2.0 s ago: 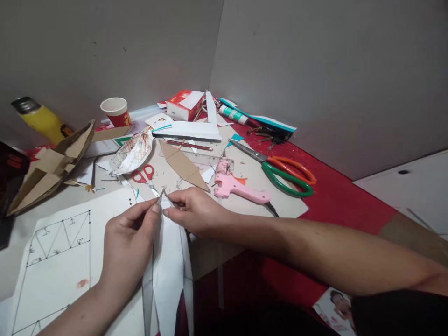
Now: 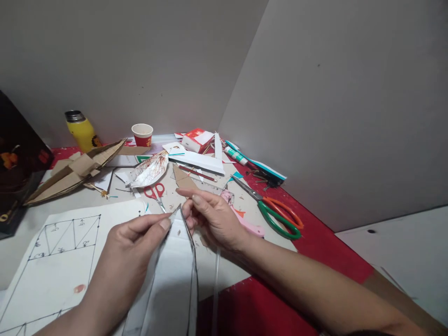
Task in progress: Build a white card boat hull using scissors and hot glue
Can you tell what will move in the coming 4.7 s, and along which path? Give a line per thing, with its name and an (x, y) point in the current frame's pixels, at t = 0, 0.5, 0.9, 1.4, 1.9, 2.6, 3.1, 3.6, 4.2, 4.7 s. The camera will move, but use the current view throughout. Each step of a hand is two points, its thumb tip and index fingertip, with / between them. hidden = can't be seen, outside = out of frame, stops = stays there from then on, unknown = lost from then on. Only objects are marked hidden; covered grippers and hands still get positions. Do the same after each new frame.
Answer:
white card boat hull: (170, 285) (162, 285) (157, 275) (176, 184) (171, 185) (144, 204) (179, 262) (185, 259) (188, 254) (190, 270)
left hand: (176, 220)/(177, 216) (176, 215)/(169, 213) (180, 218)/(186, 211) (138, 187)/(151, 190) (154, 198)/(158, 187) (138, 194)/(130, 190) (175, 230)/(176, 224) (167, 209)/(164, 204) (175, 222)/(173, 205) (174, 227)/(175, 216)
right hand: (192, 197)/(177, 192) (183, 209)/(173, 207) (193, 195)/(189, 196) (230, 160)/(227, 159) (230, 179)/(230, 173) (208, 226)/(199, 216) (179, 221)/(189, 234) (183, 217)/(189, 229) (181, 213)/(185, 218) (181, 217)/(187, 223)

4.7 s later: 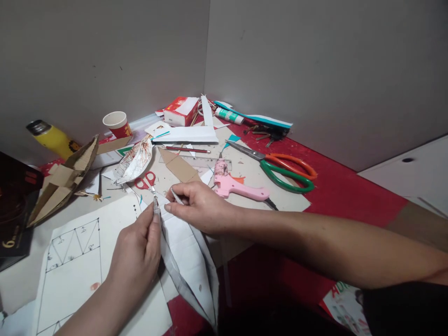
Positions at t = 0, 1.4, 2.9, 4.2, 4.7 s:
white card boat hull: (186, 256) (180, 248) (184, 266) (178, 259) (164, 189)
left hand: (162, 218)/(165, 206) (166, 219)/(166, 221) (168, 211)/(174, 197) (145, 196)/(166, 192) (145, 208)/(147, 194)
right hand: (168, 206)/(175, 210) (171, 215)/(176, 207) (169, 223)/(160, 218) (166, 211)/(164, 208) (182, 159)/(182, 161)

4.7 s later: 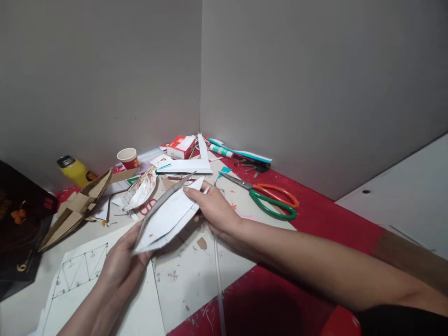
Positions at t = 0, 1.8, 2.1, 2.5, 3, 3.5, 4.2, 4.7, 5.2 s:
white card boat hull: (168, 215) (143, 230) (141, 232) (145, 234) (146, 235) (154, 236) stops
large scissors with green and orange handles: (258, 191) (248, 256) (238, 255) (237, 253) (237, 251) (232, 252) (236, 251) (237, 249) (237, 247)
left hand: (151, 231)/(153, 219) (152, 233)/(148, 229) (154, 233)/(149, 229) (156, 236)/(151, 231) (158, 237)/(154, 232) (167, 237)/(160, 230) (167, 236)/(160, 229) (169, 235)/(161, 232) (168, 237)/(160, 226)
right hand: (183, 189)/(183, 191) (255, 283)/(262, 260) (245, 281)/(253, 267) unknown

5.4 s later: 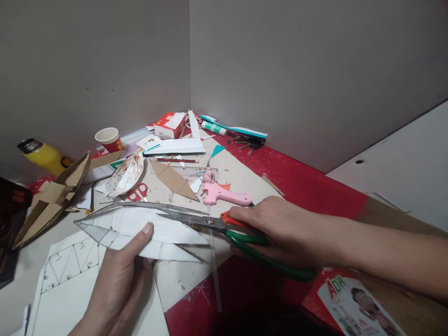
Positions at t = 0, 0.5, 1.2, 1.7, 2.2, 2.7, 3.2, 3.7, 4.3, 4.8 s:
white card boat hull: (141, 227) (143, 227) (144, 227) (144, 228) (129, 224) (113, 220) (161, 208) (171, 275) (172, 280) (173, 269)
large scissors with green and orange handles: (232, 229) (233, 230) (232, 228) (232, 230) (239, 173) (235, 168) stops
left hand: (156, 224)/(146, 210) (159, 224)/(141, 200) (157, 220)/(144, 203) (158, 222)/(143, 204) unknown
right hand: (239, 241)/(246, 238) (240, 240)/(247, 238) (239, 236)/(246, 235) (238, 239)/(245, 237) (243, 181)/(251, 175) (176, 245)/(171, 219) (183, 181)/(190, 180) (174, 230)/(176, 229) (170, 224)/(178, 237) (159, 218)/(153, 200)

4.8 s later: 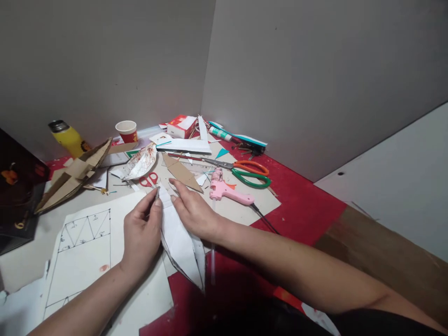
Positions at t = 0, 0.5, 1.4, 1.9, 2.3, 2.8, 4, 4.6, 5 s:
white card boat hull: (181, 238) (183, 235) (177, 245) (181, 250) (182, 255) (180, 263) (174, 248) stops
left hand: (161, 199)/(157, 188) (161, 197)/(159, 188) (164, 202)/(160, 194) (169, 204)/(167, 201) (170, 207)/(170, 203) (170, 211)/(165, 195) (168, 213)/(171, 214) (165, 215)/(168, 215) (170, 217)/(170, 214)
right hand: (172, 196)/(166, 182) (172, 192)/(167, 198) (172, 202)/(165, 202) (172, 205)/(167, 211) (174, 204)/(166, 207) (169, 207)/(168, 209) (162, 217)/(166, 213) (162, 211)/(169, 211) (160, 214)/(169, 210)

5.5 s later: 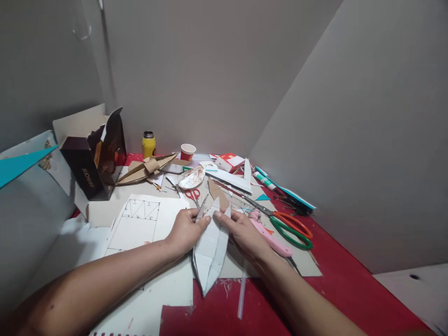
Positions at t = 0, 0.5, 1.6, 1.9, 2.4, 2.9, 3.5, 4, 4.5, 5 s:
white card boat hull: (210, 246) (212, 247) (211, 259) (212, 264) (217, 261) (214, 256) (213, 239) stops
left hand: (214, 218)/(216, 220) (211, 210)/(214, 212) (208, 209)/(207, 209) (210, 209)/(209, 207) (220, 210)/(221, 208) (221, 213)/(219, 215) (218, 213)/(210, 207) (219, 212)/(209, 207) (218, 215)/(210, 214) (216, 216)/(211, 220)
right hand: (214, 213)/(212, 216) (215, 212)/(214, 220) (214, 219)/(207, 218) (214, 220)/(204, 217) (216, 212)/(207, 225) (215, 217)/(212, 222) (217, 225)/(213, 226) (216, 223)/(215, 227) (214, 219)/(211, 223) (217, 217)/(214, 221)

